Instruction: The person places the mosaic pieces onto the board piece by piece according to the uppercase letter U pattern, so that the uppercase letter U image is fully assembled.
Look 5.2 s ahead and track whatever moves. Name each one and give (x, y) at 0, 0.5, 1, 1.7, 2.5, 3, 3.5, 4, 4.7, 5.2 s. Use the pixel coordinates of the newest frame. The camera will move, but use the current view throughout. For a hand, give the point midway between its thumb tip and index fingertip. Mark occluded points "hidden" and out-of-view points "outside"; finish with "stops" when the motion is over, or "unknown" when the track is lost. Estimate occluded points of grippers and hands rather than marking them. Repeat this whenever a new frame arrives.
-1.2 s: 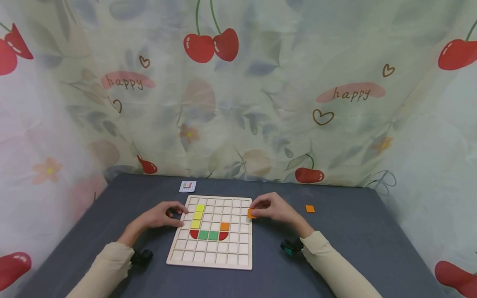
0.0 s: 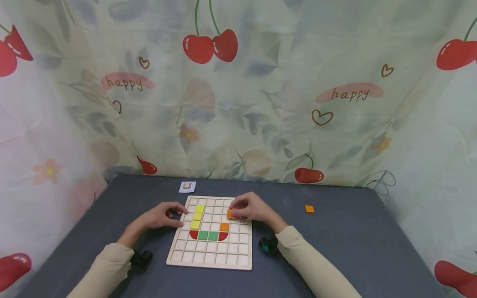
right hand: (231, 209) (227, 212) (225, 213) (225, 213) (234, 209) (252, 211) (272, 206) (293, 202) (306, 201) (305, 204)

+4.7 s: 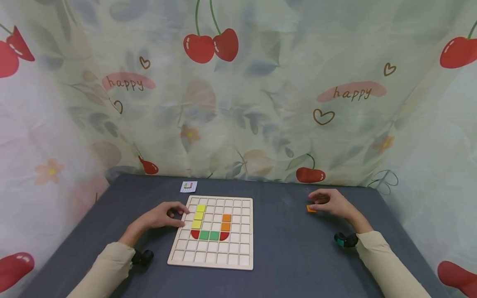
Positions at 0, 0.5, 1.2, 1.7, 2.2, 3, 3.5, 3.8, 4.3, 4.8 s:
orange square mosaic tile: (311, 209) (310, 208) (311, 208) (309, 207) (302, 204) (279, 205) (260, 206) (247, 207) (233, 207) (228, 208)
right hand: (307, 200) (306, 204) (306, 206) (305, 205) (297, 202) (277, 202) (259, 202) (247, 203) (233, 203) (228, 204)

